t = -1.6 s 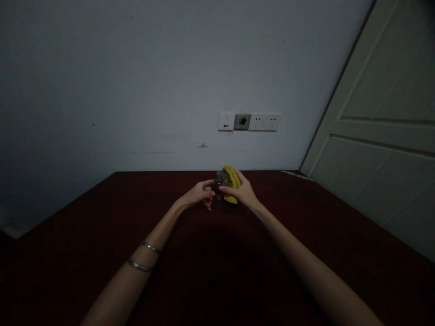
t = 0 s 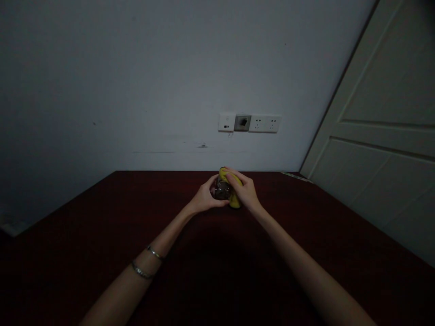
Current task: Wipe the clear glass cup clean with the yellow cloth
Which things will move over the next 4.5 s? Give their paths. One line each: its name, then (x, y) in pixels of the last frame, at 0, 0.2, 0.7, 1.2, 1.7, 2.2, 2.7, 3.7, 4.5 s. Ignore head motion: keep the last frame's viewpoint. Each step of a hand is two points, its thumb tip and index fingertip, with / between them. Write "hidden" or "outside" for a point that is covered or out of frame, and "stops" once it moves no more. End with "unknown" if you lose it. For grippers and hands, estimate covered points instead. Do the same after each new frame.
yellow cloth: (232, 185) (220, 183) (229, 181) (227, 182) (230, 184) (232, 186) (233, 186) (236, 183) (224, 183)
right hand: (226, 176)/(221, 171) (219, 186)/(213, 180) (225, 178)/(220, 172) (224, 181)/(218, 174) (227, 179)/(222, 171) (228, 178)/(223, 171) (230, 176)/(224, 171) (224, 187)/(229, 166) (221, 189)/(217, 181)

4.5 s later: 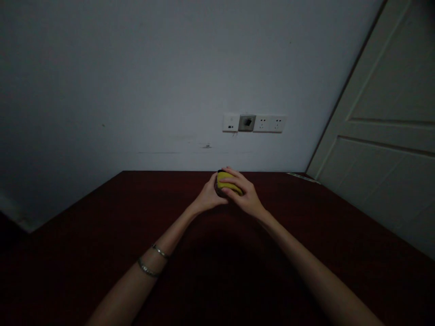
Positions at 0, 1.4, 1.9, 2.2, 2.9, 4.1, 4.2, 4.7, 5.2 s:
clear glass cup: (220, 187) (221, 186) (222, 188) (226, 186) (221, 188) (224, 181) (229, 181) (226, 182) (223, 186)
yellow cloth: (228, 183) (230, 181) (230, 181) (237, 184) (229, 181) (238, 179) (240, 180) (238, 181) (231, 178)
left hand: (231, 200)/(226, 174) (231, 198)/(226, 175) (231, 200)/(228, 178) (235, 201)/(230, 179) (235, 200)/(230, 177) (234, 187)/(233, 184) (234, 192)/(233, 184) (236, 196)/(231, 178) (235, 197)/(226, 172)
right hand: (225, 189)/(221, 181) (227, 182)/(221, 176) (227, 184)/(221, 178) (234, 179)/(230, 172) (229, 188)/(224, 180) (228, 195)/(232, 163) (229, 192)/(234, 162) (227, 184)/(230, 164) (227, 182)/(224, 176)

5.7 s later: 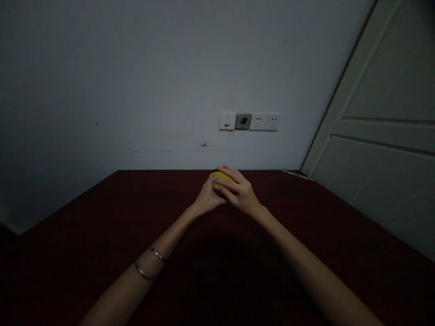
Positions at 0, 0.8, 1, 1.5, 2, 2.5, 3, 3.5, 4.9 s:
clear glass cup: (218, 190) (223, 185) (221, 186) (223, 185) (221, 184) (222, 184) (223, 185) (219, 181) (217, 187)
yellow cloth: (222, 180) (234, 181) (228, 178) (232, 180) (232, 181) (233, 182) (236, 185) (232, 182) (227, 182)
left hand: (232, 198)/(224, 175) (234, 197)/(225, 174) (233, 197)/(223, 175) (233, 197)/(222, 175) (234, 196)/(225, 178) (233, 198)/(225, 177) (234, 200)/(226, 178) (228, 187)/(229, 182) (228, 199)/(222, 174)
right hand: (220, 188)/(214, 180) (228, 173)/(224, 167) (224, 179)/(220, 172) (226, 177)/(222, 170) (229, 177)/(225, 170) (229, 176)/(225, 169) (232, 173)/(228, 168) (225, 196)/(226, 165) (224, 184)/(220, 178)

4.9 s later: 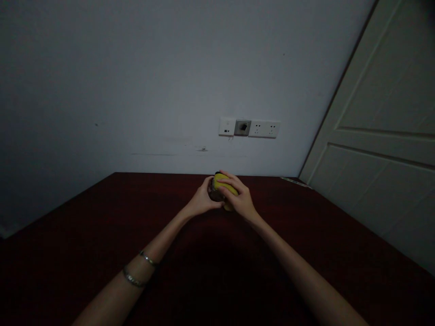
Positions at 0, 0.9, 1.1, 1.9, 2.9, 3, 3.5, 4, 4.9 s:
left hand: (225, 204)/(220, 179) (225, 206)/(223, 180) (223, 204)/(222, 181) (226, 207)/(221, 180) (226, 198)/(221, 184) (226, 200)/(221, 184) (223, 200)/(219, 186) (225, 201)/(221, 187) (222, 195)/(222, 194)
right hand: (222, 188)/(218, 182) (222, 186)/(218, 180) (219, 192)/(214, 185) (224, 182)/(221, 176) (221, 190)/(216, 183) (222, 186)/(219, 178) (218, 194)/(213, 186) (224, 188)/(220, 180) (218, 204)/(222, 173)

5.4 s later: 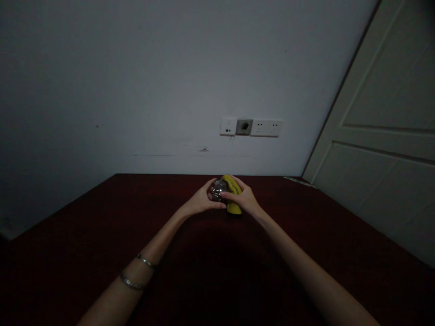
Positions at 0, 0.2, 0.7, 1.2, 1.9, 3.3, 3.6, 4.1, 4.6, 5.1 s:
yellow cloth: (232, 192) (232, 193) (227, 188) (227, 187) (225, 185) (227, 187) (225, 185) (225, 185) (231, 188) (230, 190)
left hand: (225, 207)/(222, 181) (227, 206)/(223, 184) (226, 202)/(218, 181) (226, 204)/(217, 178) (225, 204)/(220, 178) (228, 200)/(222, 183) (227, 199)/(222, 181) (226, 199)/(220, 181) (224, 196)/(220, 182) (222, 196)/(222, 184)
right hand: (222, 194)/(226, 176) (221, 191)/(224, 177) (225, 189)/(221, 182) (225, 188)/(220, 180) (223, 188)/(217, 180) (222, 186)/(217, 180) (222, 187)/(216, 182) (222, 188)/(218, 182) (225, 188)/(222, 171) (216, 202)/(226, 172)

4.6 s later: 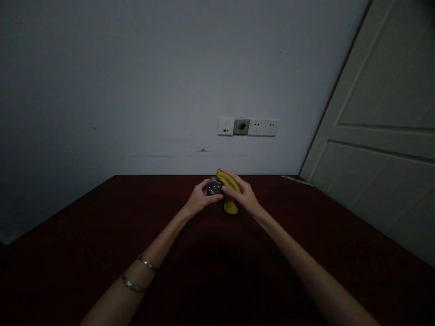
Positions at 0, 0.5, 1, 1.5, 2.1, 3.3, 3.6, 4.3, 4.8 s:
clear glass cup: (215, 187) (215, 190) (218, 189) (215, 189) (213, 190) (215, 197) (217, 194) (212, 192) (214, 191)
yellow cloth: (229, 188) (228, 190) (229, 189) (226, 186) (223, 185) (217, 188) (225, 184) (221, 187) (218, 191)
left hand: (223, 196)/(218, 183) (221, 197)/(220, 185) (228, 208)/(221, 180) (228, 203)/(221, 178) (226, 201)/(216, 175) (224, 205)/(223, 188) (228, 206)/(224, 183) (227, 201)/(224, 187) (224, 200)/(222, 187)
right hand: (223, 189)/(221, 172) (215, 203)/(224, 173) (218, 193)/(222, 174) (223, 187)/(219, 181) (220, 187)/(216, 181) (216, 194)/(209, 187) (222, 185)/(217, 178) (220, 193)/(214, 184) (219, 197)/(210, 191)

